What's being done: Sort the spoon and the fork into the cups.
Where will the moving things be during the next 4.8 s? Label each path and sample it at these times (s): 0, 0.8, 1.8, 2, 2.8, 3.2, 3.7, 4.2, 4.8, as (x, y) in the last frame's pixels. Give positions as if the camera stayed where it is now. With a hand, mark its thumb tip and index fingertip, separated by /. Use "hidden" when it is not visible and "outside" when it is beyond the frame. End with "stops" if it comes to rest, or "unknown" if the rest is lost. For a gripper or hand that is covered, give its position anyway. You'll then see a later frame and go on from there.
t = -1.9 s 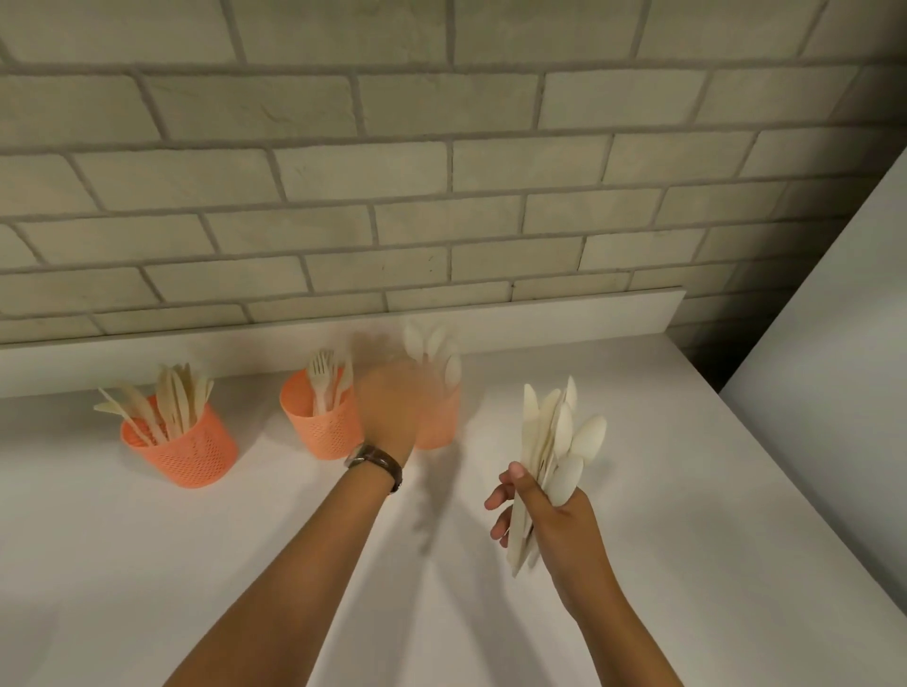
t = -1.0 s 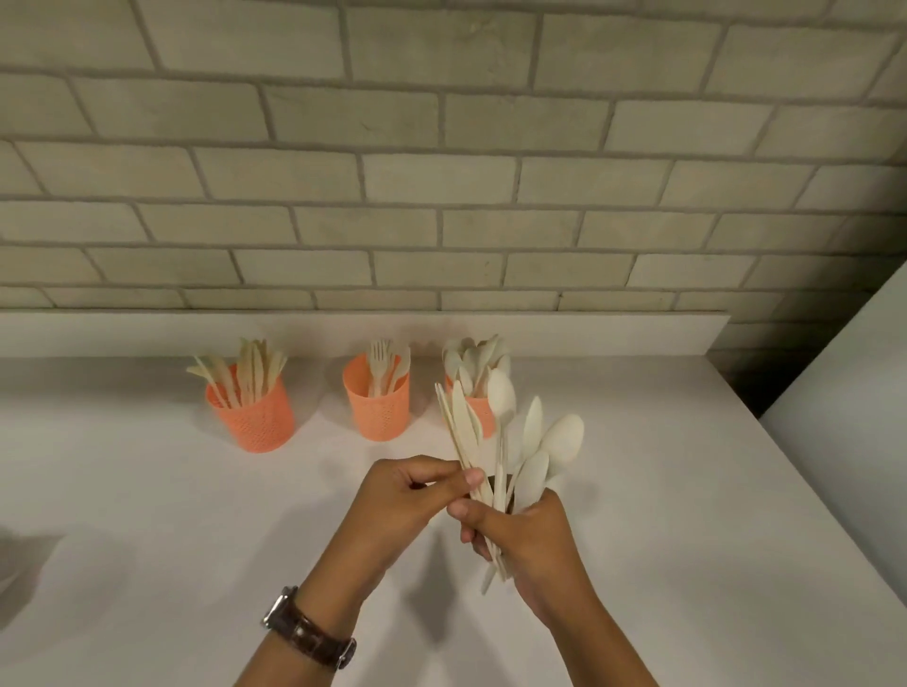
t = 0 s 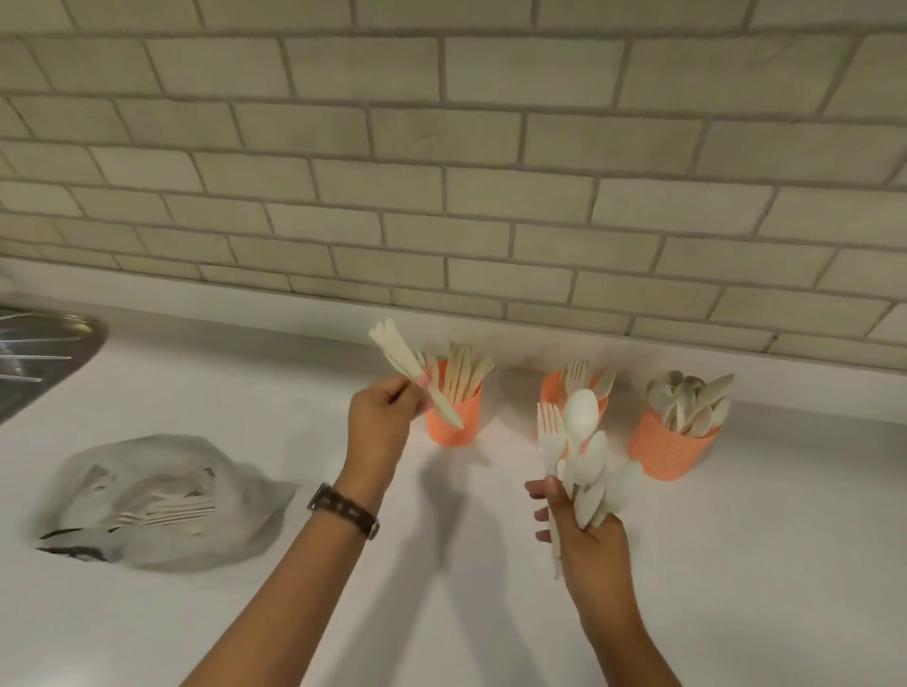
bunch of white cutlery, mostly spoons: (584, 475) (610, 478) (732, 501) (720, 506) (706, 528) (748, 543) (806, 461) (759, 404) (710, 411)
white plastic fork: (553, 467) (567, 457) (585, 388) hidden hidden hidden hidden hidden hidden
white plastic spoon: hidden hidden (712, 475) (697, 486) (640, 519) (730, 529) hidden hidden hidden
left hand: (426, 379)/(436, 388) (556, 457)/(573, 462) (587, 401)/(555, 382) (672, 462)/(685, 466) (645, 525)/(659, 515) (724, 545)/(762, 549) (704, 487)/(714, 468) (620, 482)/(651, 466) (638, 492)/(663, 477)
right hand: (551, 478)/(526, 490) (551, 478)/(534, 490) (667, 494)/(639, 497) (653, 530)/(633, 512) (680, 542)/(668, 532) (715, 560)/(702, 545) (749, 465)/(744, 464) (725, 396)/(725, 402) (687, 428)/(702, 419)

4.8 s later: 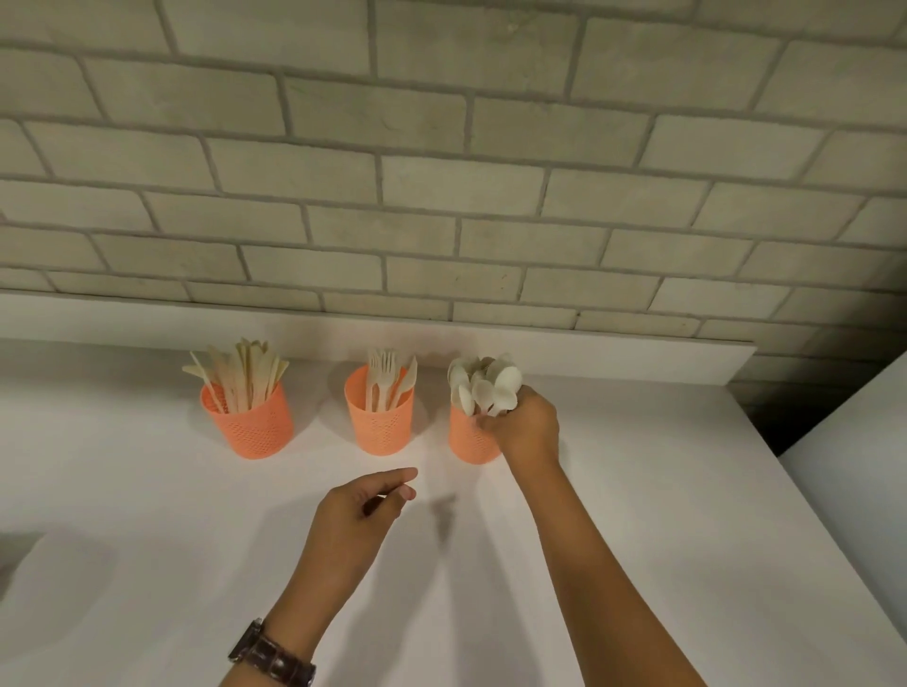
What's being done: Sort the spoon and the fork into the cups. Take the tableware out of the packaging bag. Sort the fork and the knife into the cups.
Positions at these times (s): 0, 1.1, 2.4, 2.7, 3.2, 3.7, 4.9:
translucent plastic packaging bag: (13, 557) (13, 557) (28, 556) (19, 548) (11, 544) outside outside
left hand: (404, 488)/(420, 470) outside outside outside outside outside outside
right hand: (476, 412)/(490, 401) outside outside outside outside outside outside

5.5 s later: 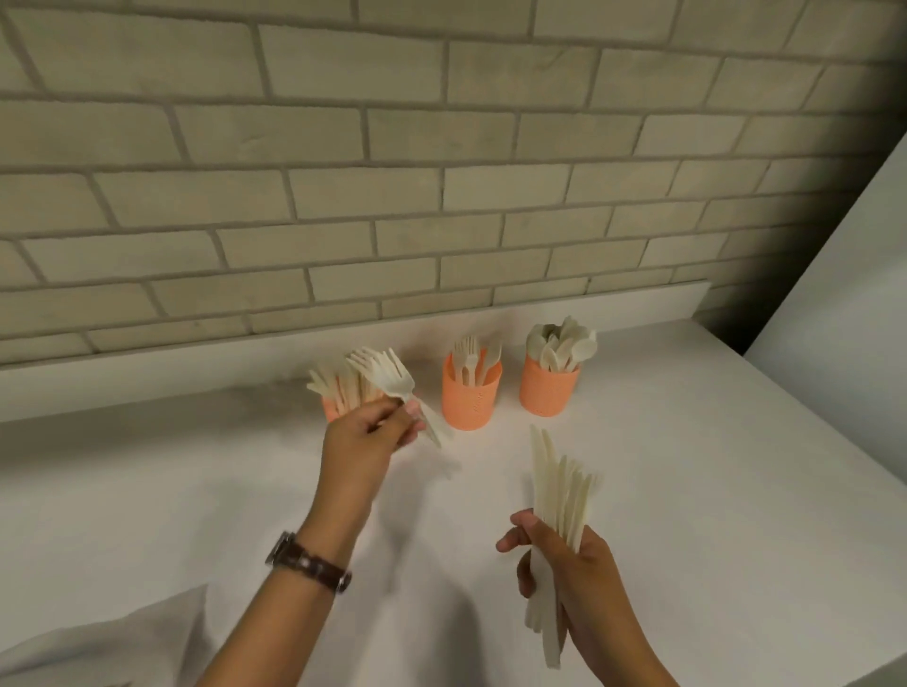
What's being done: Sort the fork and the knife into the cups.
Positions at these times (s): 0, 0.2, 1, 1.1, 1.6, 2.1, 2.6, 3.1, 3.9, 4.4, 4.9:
bunch of white knives and forks: (556, 531) (615, 487) (655, 434) (649, 433) (609, 448) (606, 469) (600, 459) (595, 449) (616, 453) (605, 450) (601, 441)
few white plastic forks: (401, 392) (468, 340) (477, 356) hidden hidden hidden hidden hidden hidden hidden hidden
bunch of white plastic knives: hidden hidden hidden hidden hidden (565, 449) (554, 445) (551, 442) (567, 474) (570, 440) (576, 438)
left hand: (413, 405)/(424, 407) (472, 346)/(482, 345) (479, 360)/(463, 359) (502, 368)/(487, 359) (621, 488)/(606, 452) (571, 478)/(585, 474) (567, 474)/(578, 479) (554, 466)/(571, 461) (552, 479)/(540, 431) (562, 440)/(525, 347) (569, 436)/(587, 436)
right hand: (517, 516)/(505, 531) (583, 471)/(569, 479) (617, 427)/(610, 433) (610, 432)/(613, 438) (578, 426)/(557, 453) (571, 442)/(550, 455) (570, 430)/(544, 447) (558, 426)/(551, 446) (584, 453)/(573, 472) (584, 455)/(564, 465) (571, 450)/(563, 440)

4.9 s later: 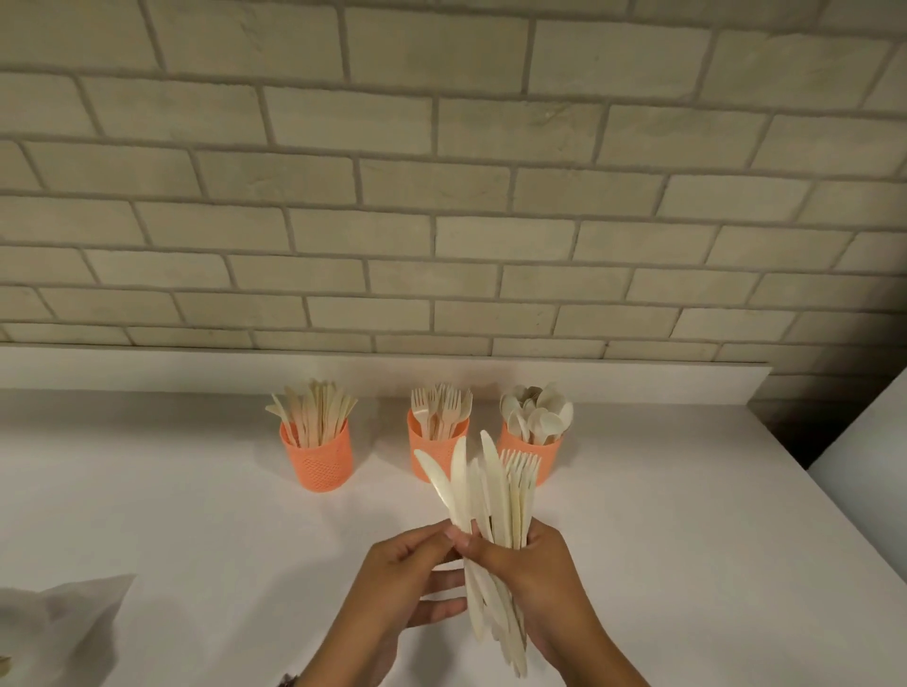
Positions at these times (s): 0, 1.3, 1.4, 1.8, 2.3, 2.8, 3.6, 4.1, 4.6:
bunch of white knives and forks: (493, 538) (484, 550) (479, 546) (509, 531) (493, 525) (466, 508) (488, 534) (505, 519) (496, 553)
bunch of white plastic knives: (465, 527) (470, 549) (465, 546) (468, 529) (461, 552) (428, 546) (289, 380) (310, 408) hidden
left hand: (457, 523)/(478, 528) (482, 549)/(500, 546) (471, 539)/(492, 539) (470, 532)/(496, 513) (466, 551)/(494, 533) (439, 532)/(450, 509) (300, 389)/(301, 392) (321, 418)/(300, 387) (492, 538)/(493, 535)
right hand: (451, 540)/(454, 525) (473, 498)/(446, 504) (467, 498)/(448, 497) (487, 503)/(463, 498) (469, 509)/(458, 517) (415, 491)/(423, 519) (457, 521)/(447, 537) (446, 534)/(454, 512) (458, 586)/(429, 560)

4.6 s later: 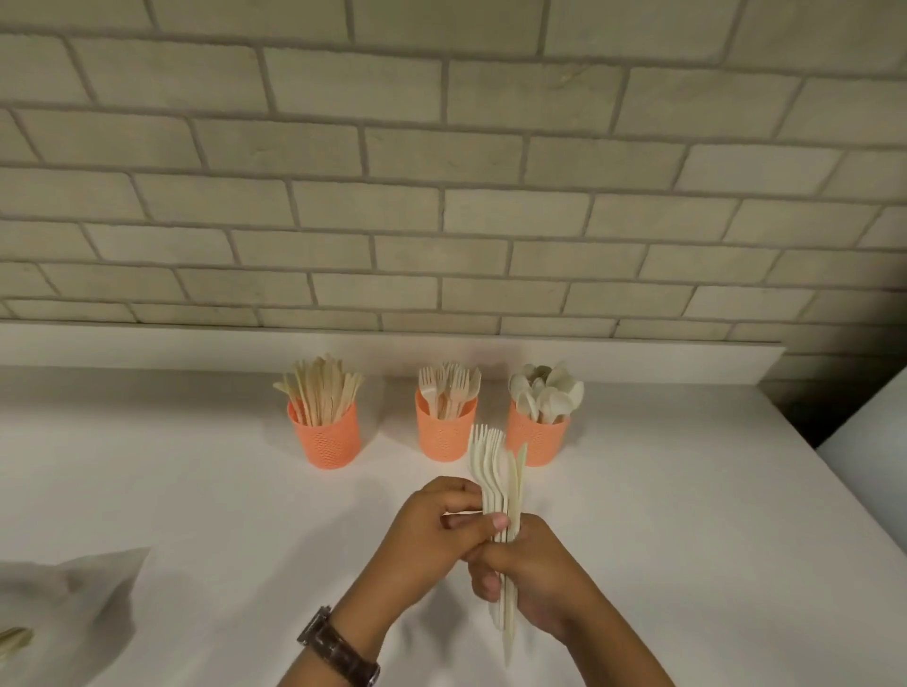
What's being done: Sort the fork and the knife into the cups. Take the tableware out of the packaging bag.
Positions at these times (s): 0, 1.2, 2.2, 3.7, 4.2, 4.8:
translucent plastic packaging bag: (59, 616) (59, 616) (59, 616) (15, 630) (22, 592) (7, 606)
bunch of white knives and forks: (507, 531) (646, 544) (455, 404) hidden hidden hidden
stack of white plastic forks: (490, 503) (458, 342) hidden hidden hidden hidden
left hand: (503, 516)/(504, 513) (464, 337)/(467, 357) (361, 482)/(373, 473) outside outside outside
right hand: (469, 563)/(440, 537) (640, 539)/(612, 523) (450, 413)/(445, 408) outside outside (4, 626)/(14, 600)

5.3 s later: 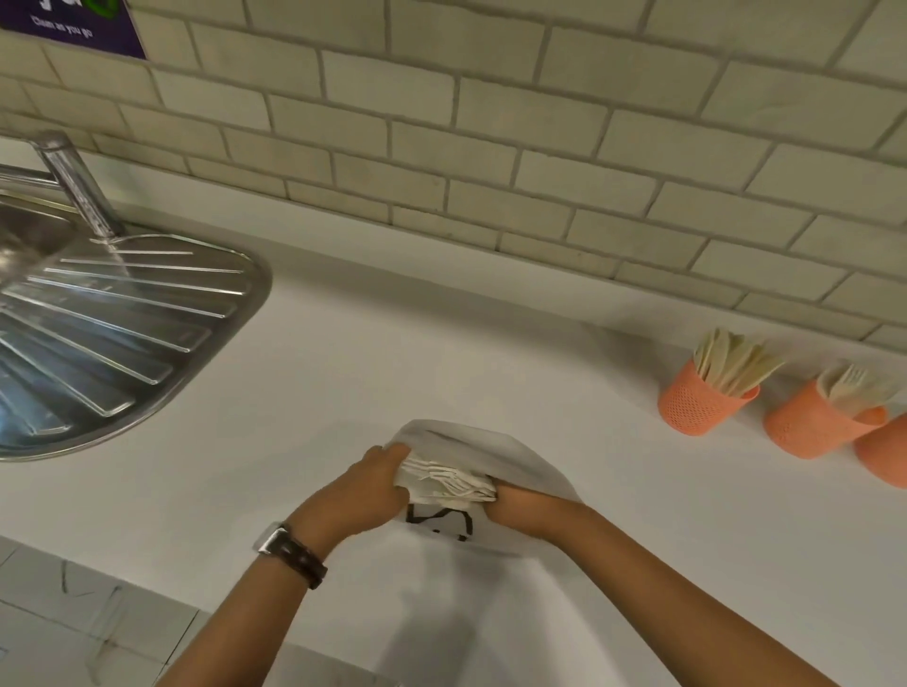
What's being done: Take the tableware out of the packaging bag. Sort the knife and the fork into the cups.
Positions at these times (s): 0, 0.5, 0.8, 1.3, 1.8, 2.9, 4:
translucent plastic packaging bag: (475, 484) (476, 477) (441, 456) (459, 453) (441, 452) stops
large bunch of mixed white cutlery: (451, 480) (480, 439) (632, 366) (639, 434) (589, 525) outside outside
left hand: (406, 485)/(422, 453) (443, 451)/(450, 414) (396, 507)/(408, 402) (428, 497)/(421, 410) (448, 457)/(440, 464) outside outside
right hand: (490, 500)/(478, 513) (479, 491)/(456, 454) (563, 401)/(576, 378) (568, 446)/(588, 452) (545, 544)/(553, 541) outside outside

